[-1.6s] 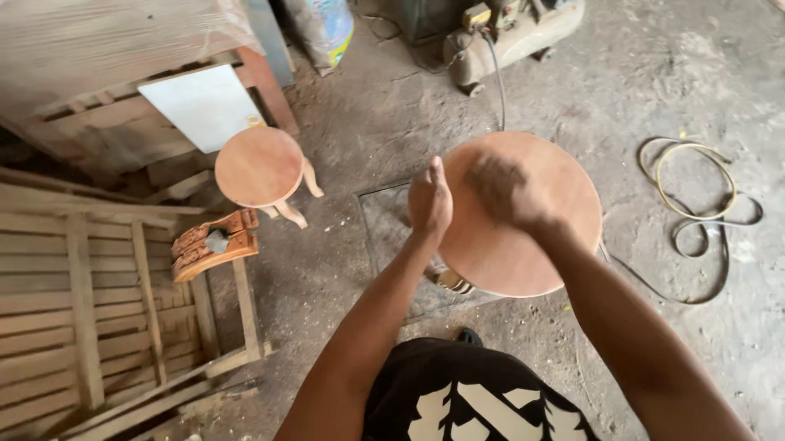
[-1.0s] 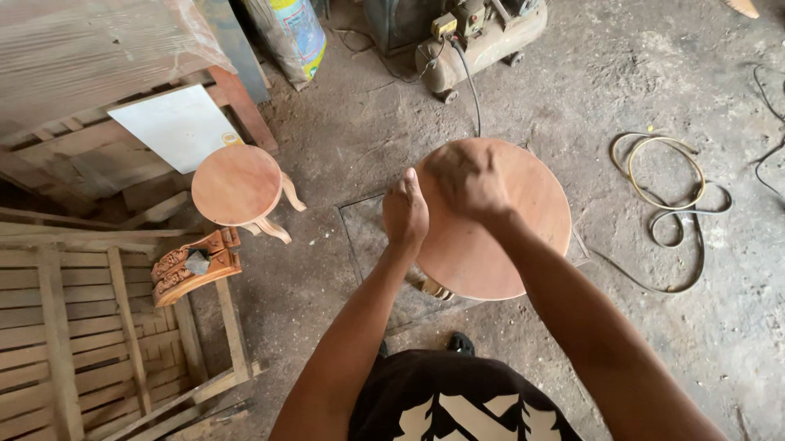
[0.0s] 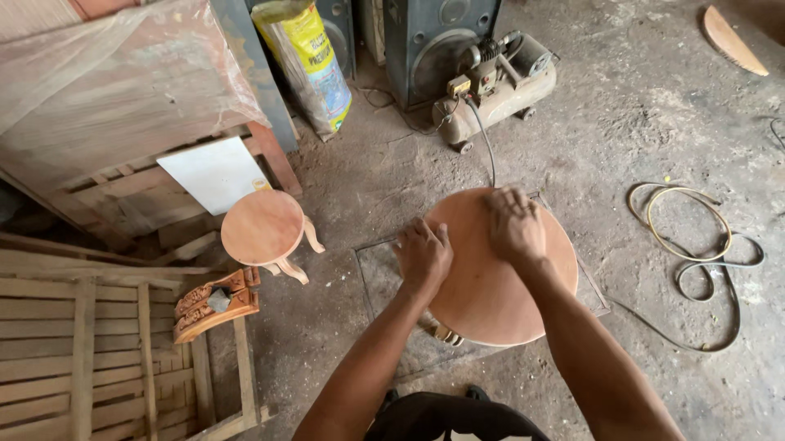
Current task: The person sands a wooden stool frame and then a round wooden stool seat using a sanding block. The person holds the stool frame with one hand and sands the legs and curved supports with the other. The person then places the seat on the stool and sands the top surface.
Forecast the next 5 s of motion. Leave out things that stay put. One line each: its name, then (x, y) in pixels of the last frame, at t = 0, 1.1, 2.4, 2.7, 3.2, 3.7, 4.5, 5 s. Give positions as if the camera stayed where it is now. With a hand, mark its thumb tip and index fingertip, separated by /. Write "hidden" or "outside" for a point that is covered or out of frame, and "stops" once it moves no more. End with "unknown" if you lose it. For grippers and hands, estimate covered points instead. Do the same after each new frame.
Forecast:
folded piece of sandpaper: (505, 202) (508, 203) (516, 197) (517, 201) (523, 223) (517, 217) (494, 194) (466, 252)
left hand: (444, 224)/(418, 221) (457, 234)/(422, 214) (453, 231)/(420, 215) (452, 232)/(421, 214) (451, 229)/(420, 212) (450, 229)/(420, 215) (448, 221)/(416, 210) (437, 216)/(422, 216)
right hand: (488, 221)/(484, 206) (500, 219)/(503, 199) (513, 214)/(514, 190) (511, 216)/(513, 198) (509, 218)/(513, 204) (507, 221)/(511, 206) (482, 206)/(483, 191) (464, 260)/(465, 234)

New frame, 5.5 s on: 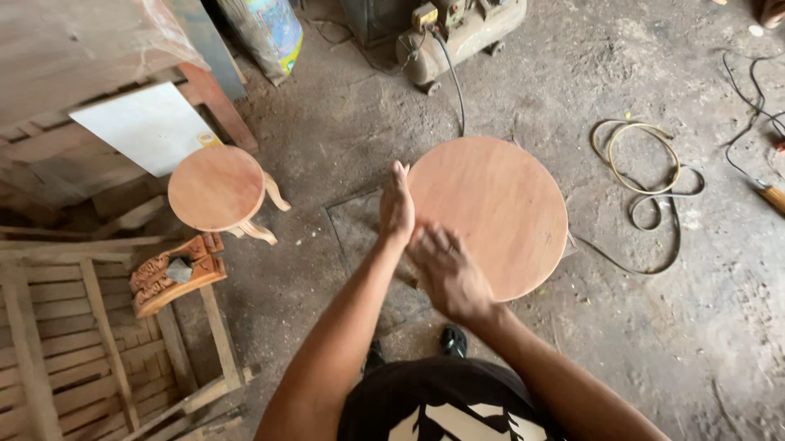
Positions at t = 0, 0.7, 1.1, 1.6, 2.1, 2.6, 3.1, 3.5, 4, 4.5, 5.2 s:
folded piece of sandpaper: (429, 245) (525, 285) (523, 215) (514, 200) (559, 355) outside outside outside outside outside outside
left hand: (396, 167)/(402, 165) (451, 208)/(438, 175) (467, 198)/(444, 166) (459, 192)/(443, 161) (473, 262)/(474, 227) outside outside outside outside outside outside
right hand: (422, 267)/(417, 242) (512, 300)/(505, 276) (516, 232)/(518, 210) (514, 219)/(521, 191) (551, 365)/(553, 343) outside outside outside outside outside outside

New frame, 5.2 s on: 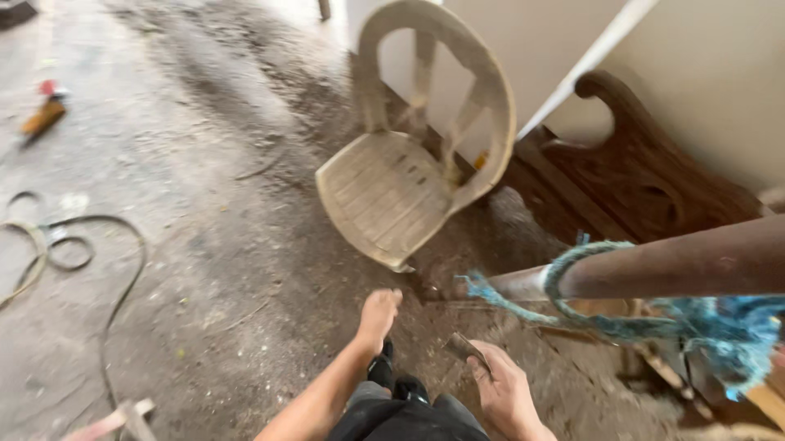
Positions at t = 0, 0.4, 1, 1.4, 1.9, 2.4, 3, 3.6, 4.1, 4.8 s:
folded piece of sandpaper: (464, 349) (340, 389) outside outside outside outside outside outside outside outside
left hand: (400, 285)/(396, 292) (309, 360)/(355, 345) outside outside outside outside outside outside outside outside
right hand: (472, 360)/(471, 343) (358, 394)/(322, 380) outside outside outside outside outside outside outside outside

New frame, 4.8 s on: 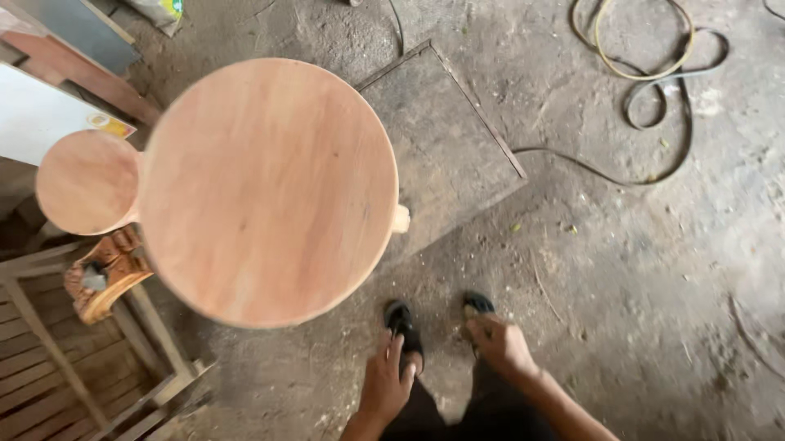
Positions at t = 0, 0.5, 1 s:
folded piece of sandpaper: (476, 326) (493, 294) (512, 257)
left hand: (412, 361)/(397, 330) (473, 340)/(451, 313) (443, 266)/(403, 233)
right hand: (472, 320)/(472, 317) (467, 325)/(460, 318) (515, 267)/(509, 253)

